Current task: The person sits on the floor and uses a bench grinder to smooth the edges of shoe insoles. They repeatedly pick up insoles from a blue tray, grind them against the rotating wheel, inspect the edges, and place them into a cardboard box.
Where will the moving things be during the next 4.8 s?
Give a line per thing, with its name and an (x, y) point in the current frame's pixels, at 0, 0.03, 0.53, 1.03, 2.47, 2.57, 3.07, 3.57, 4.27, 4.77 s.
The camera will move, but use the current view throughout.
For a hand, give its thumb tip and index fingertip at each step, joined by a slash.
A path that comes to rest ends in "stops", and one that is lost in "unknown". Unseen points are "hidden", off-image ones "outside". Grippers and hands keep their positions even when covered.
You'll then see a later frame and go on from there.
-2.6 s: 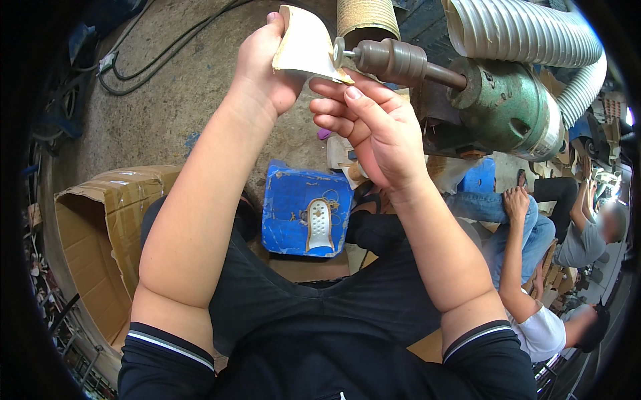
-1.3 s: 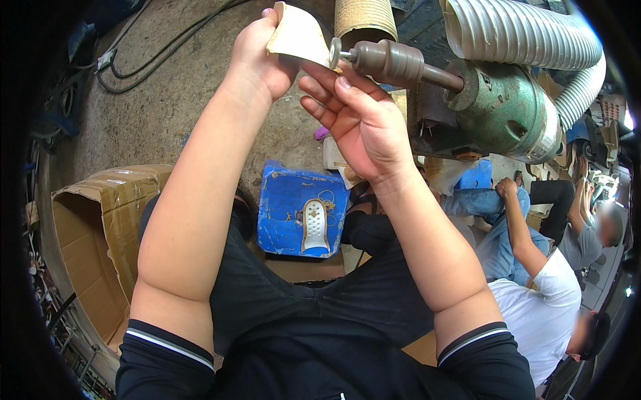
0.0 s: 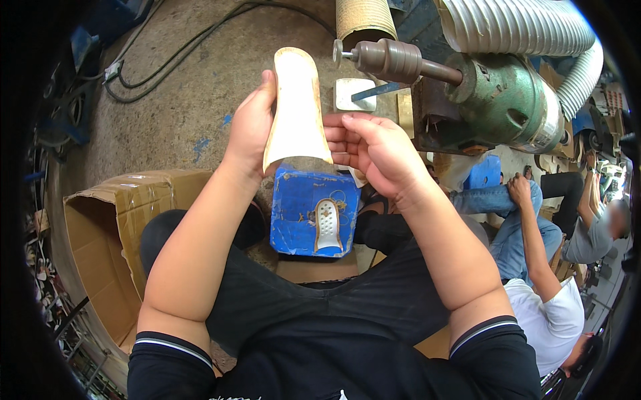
white cork-edged perforated insole: (296, 110) (296, 114) (306, 155) (315, 172) (312, 174) (296, 166) (293, 103) (308, 70) (303, 52) (300, 50)
left hand: (266, 74)/(306, 79) (265, 79)/(308, 83) (300, 110)/(345, 117) (318, 129)/(367, 143) (318, 127)/(352, 141) (306, 125)/(339, 138) (305, 119)/(315, 104) (286, 61)/(319, 63) (284, 47)/(314, 45) (282, 47)/(310, 44)
right hand: (346, 118)/(325, 122) (346, 117)/(325, 124) (363, 96)/(345, 103) (355, 119)/(343, 122) (343, 139)/(338, 132) (346, 138)/(337, 138) (330, 114)/(321, 121) (338, 101)/(327, 96) (334, 81)/(323, 75) (333, 81)/(321, 74)

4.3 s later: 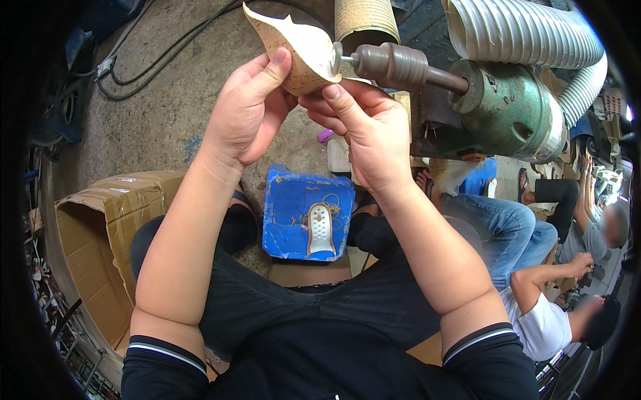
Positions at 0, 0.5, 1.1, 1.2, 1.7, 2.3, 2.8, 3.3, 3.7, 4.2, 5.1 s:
white cork-edged perforated insole: (298, 54) (295, 51) (287, 45) (285, 44) (279, 40) (274, 37) (273, 73) (275, 92) (286, 116) (284, 130) (279, 139)
right hand: (332, 87)/(319, 79) (330, 86)/(318, 78) (332, 82)/(316, 74) (332, 81)/(316, 75) (332, 81)/(317, 72) (333, 78)/(317, 69) (333, 107)/(319, 101) (334, 134)/(325, 98) (310, 194)/(314, 120) (314, 201)/(315, 137) (311, 217)/(312, 150)

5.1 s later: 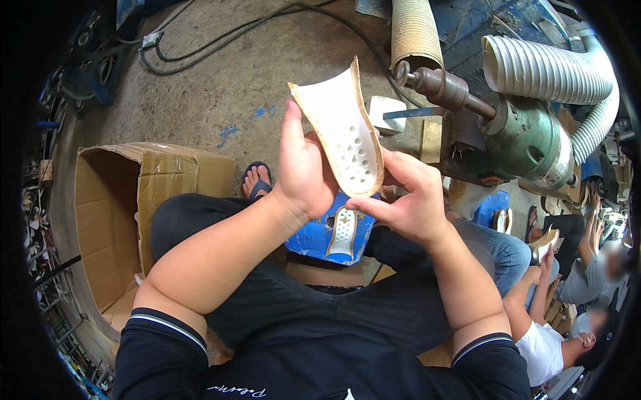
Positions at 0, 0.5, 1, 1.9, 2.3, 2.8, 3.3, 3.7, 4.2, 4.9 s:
white cork-edged perforated insole: (340, 130) (343, 134) (341, 135) (353, 181) (368, 133) (356, 112) (360, 106) (362, 100) (363, 88) (365, 78)
left hand: (285, 100)/(363, 109) (291, 99)/(365, 110) (291, 98)/(363, 110) (360, 147)/(371, 163) (323, 97)/(352, 110) (343, 75)/(378, 92) (345, 66)/(379, 85) (347, 62)/(377, 80) (347, 55)/(375, 72) (350, 50)/(375, 64)
right hand: (355, 204)/(367, 145) (353, 211)/(371, 150) (350, 208)/(369, 145) (396, 157)/(415, 136) (398, 145)/(387, 149) (394, 149)/(375, 128) (403, 146)/(380, 119) (403, 138)/(381, 113) (405, 122)/(381, 102) (404, 107)/(383, 95)

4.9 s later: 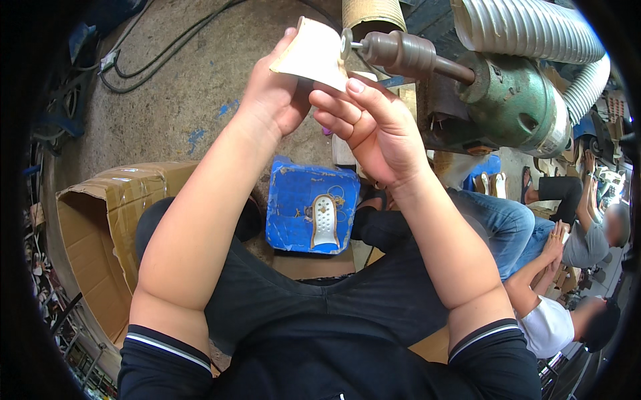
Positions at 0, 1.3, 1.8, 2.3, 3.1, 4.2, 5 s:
white cork-edged perforated insole: (314, 56) (313, 149) (332, 202) (277, 219) stops
white cork-edged insole with brown cross mark: (324, 221) (324, 221) (324, 221) (324, 221) (324, 221) (309, 217) (305, 136)
white cork-edged perforated insole: hidden hidden hidden hidden (366, 165) (333, 206) (338, 216)
left hand: (290, 30)/(322, 39) (279, 103)/(325, 102) (273, 80)/(289, 81) (287, 89)/(303, 95) (279, 203)/(275, 189) (275, 199)/(298, 187) (281, 88)/(311, 92)
right hand: (356, 83)/(333, 73) (339, 123)/(330, 142) (358, 193)/(339, 180) (301, 219)/(309, 200) (365, 180)/(379, 153) (320, 203)/(359, 173) (317, 143)/(313, 119)

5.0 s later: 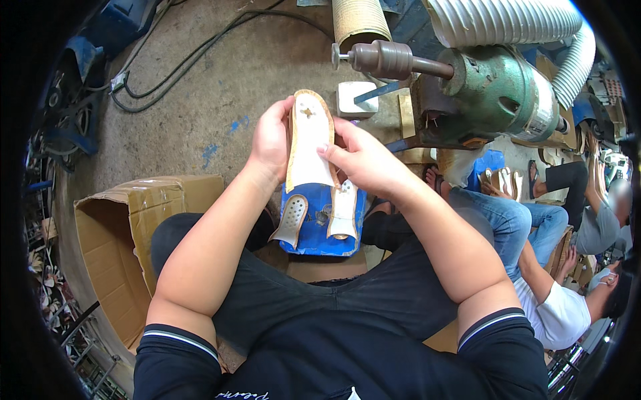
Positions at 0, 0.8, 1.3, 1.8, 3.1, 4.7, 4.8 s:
white cork-edged insole with brown cross mark: (311, 142) (316, 133) (330, 132) (335, 133) (326, 101) (319, 103) (320, 105)
left hand: (286, 101)/(313, 102) (287, 95)/(316, 95) (291, 93)/(337, 88) (288, 92)/(338, 87) (283, 69)/(329, 65) (286, 76)/(324, 70) (286, 79)/(326, 72)
right hand: (321, 147)/(317, 127) (323, 142)/(334, 123) (347, 157)/(331, 115) (354, 157)/(334, 112) (336, 122)/(322, 89) (330, 133)/(318, 101) (332, 141)/(319, 105)

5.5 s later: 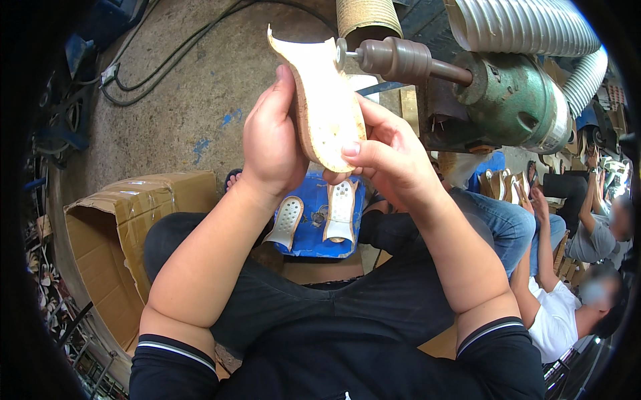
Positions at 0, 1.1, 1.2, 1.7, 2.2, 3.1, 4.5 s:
white cork-edged insole with brown cross mark: (325, 102) (321, 107) (318, 113) (314, 145) (321, 146) (330, 136) (321, 94)
left hand: (277, 71)/(328, 70) (276, 80)/(318, 72) (275, 85)/(317, 75) (268, 132)/(315, 106) (274, 120)/(323, 93) (279, 101)/(332, 85) (283, 88)/(322, 78)
right hand: (344, 150)/(324, 94) (339, 152)/(321, 107) (341, 160)/(324, 109) (344, 200)/(322, 140) (349, 199)/(330, 138) (356, 190)/(335, 118) (358, 144)/(343, 102)

